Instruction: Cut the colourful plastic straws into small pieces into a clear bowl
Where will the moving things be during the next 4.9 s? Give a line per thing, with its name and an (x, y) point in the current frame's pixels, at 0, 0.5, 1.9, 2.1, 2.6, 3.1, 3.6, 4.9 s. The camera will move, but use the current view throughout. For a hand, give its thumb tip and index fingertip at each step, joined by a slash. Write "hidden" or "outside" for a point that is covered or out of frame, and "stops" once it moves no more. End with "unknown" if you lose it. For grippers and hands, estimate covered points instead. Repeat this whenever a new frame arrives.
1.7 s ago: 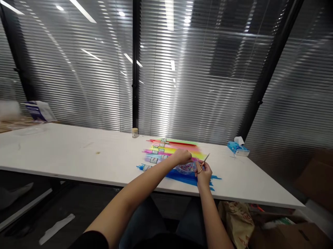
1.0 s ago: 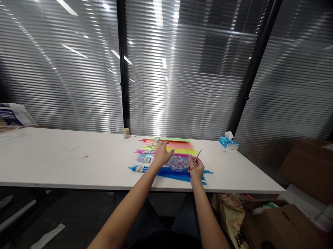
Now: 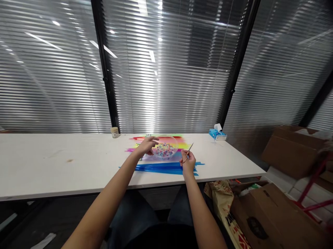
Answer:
clear bowl of straw pieces: (164, 149) (163, 149) (175, 152) stops
left hand: (157, 144)/(159, 141) (157, 146)/(158, 142) (158, 160)/(161, 160) (158, 159)/(161, 160) (158, 159)/(161, 160) (163, 145)/(164, 147) (171, 145)/(172, 147) (170, 145)/(173, 145)

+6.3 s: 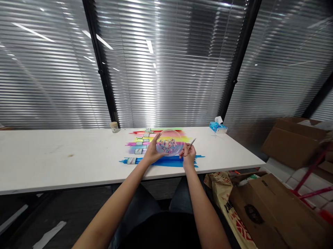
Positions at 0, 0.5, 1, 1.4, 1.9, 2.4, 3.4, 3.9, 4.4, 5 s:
clear bowl of straw pieces: (170, 144) (158, 139) (158, 142) (161, 145) (163, 148) (155, 144) (50, 156) outside outside outside
left hand: (168, 153)/(159, 132) (161, 150)/(145, 131) (160, 152)/(146, 133) (161, 153)/(151, 136) (163, 155)/(154, 138) (157, 153)/(140, 132) unknown
right hand: (185, 142)/(186, 146) (185, 142)/(186, 146) (184, 142)/(185, 146) (184, 142)/(184, 145) (183, 142)/(184, 145) (183, 142)/(184, 146) (181, 144)/(183, 147) (180, 146)/(183, 148) stops

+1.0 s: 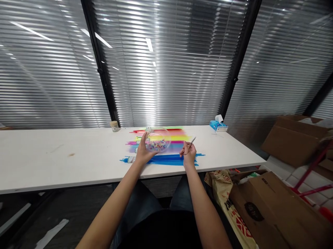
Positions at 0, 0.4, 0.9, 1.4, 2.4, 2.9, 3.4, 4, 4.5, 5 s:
clear bowl of straw pieces: (158, 141) (161, 144) (163, 147) (154, 142) (51, 155) outside outside outside outside hidden
left hand: (160, 151)/(146, 132) (161, 152)/(150, 135) (163, 154)/(153, 137) (157, 151)/(139, 131) unknown
right hand: (184, 140)/(185, 145) (184, 141)/(184, 144) (183, 141)/(184, 144) (183, 141)/(183, 144) (181, 143)/(183, 146) (180, 144)/(182, 147) stops

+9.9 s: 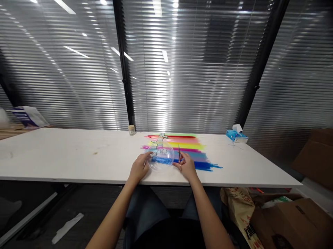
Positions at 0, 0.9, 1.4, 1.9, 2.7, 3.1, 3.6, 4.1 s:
small scissors: (180, 157) (183, 151) (185, 148) (175, 129) (201, 153) (198, 158) stops
left hand: (146, 160)/(152, 153) (150, 157)/(151, 148) (152, 150)/(153, 144) (180, 131)/(183, 140) (151, 145)/(154, 143) (154, 151)/(156, 147) stops
right hand: (172, 163)/(176, 153) (180, 157)/(183, 155) (184, 154)/(184, 154) (176, 141)/(174, 142) (202, 157)/(201, 158) stops

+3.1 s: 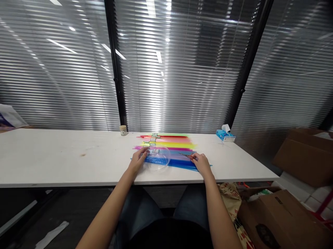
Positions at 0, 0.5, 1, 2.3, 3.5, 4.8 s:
small scissors: (190, 158) (190, 157) (190, 157) (187, 159) (219, 154) (219, 155)
empty clear bowl: (157, 158) (159, 158) (159, 158) (159, 158) (159, 158) (168, 157)
single translucent straw: hidden hidden hidden hidden (204, 130) (196, 128)
left hand: (147, 151)/(149, 148) (149, 152)/(151, 147) (148, 152)/(151, 147) (148, 152)/(151, 147) (148, 151)/(151, 148) (164, 159)/(163, 152)
right hand: (194, 159)/(191, 158) (194, 159)/(191, 158) (194, 159)/(191, 158) (193, 160)/(190, 159) (216, 152)/(217, 155) (215, 150)/(217, 155)

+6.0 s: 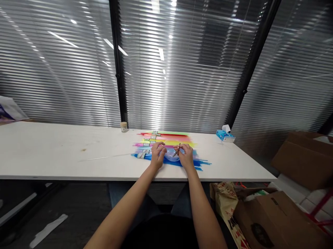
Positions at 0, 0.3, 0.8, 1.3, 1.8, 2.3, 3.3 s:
small scissors: (178, 149) (188, 150) (184, 157) (191, 156) (185, 158) (176, 160) (177, 159)
single translucent straw: (125, 155) (119, 161) (123, 152) (124, 150) (126, 149) (128, 150) (131, 149)
right hand: (176, 148)/(175, 149) (185, 149)/(185, 151) (181, 161)/(182, 162) (183, 158)/(189, 161) (177, 159)/(179, 162) (172, 157)/(171, 167) (173, 156)/(172, 165)

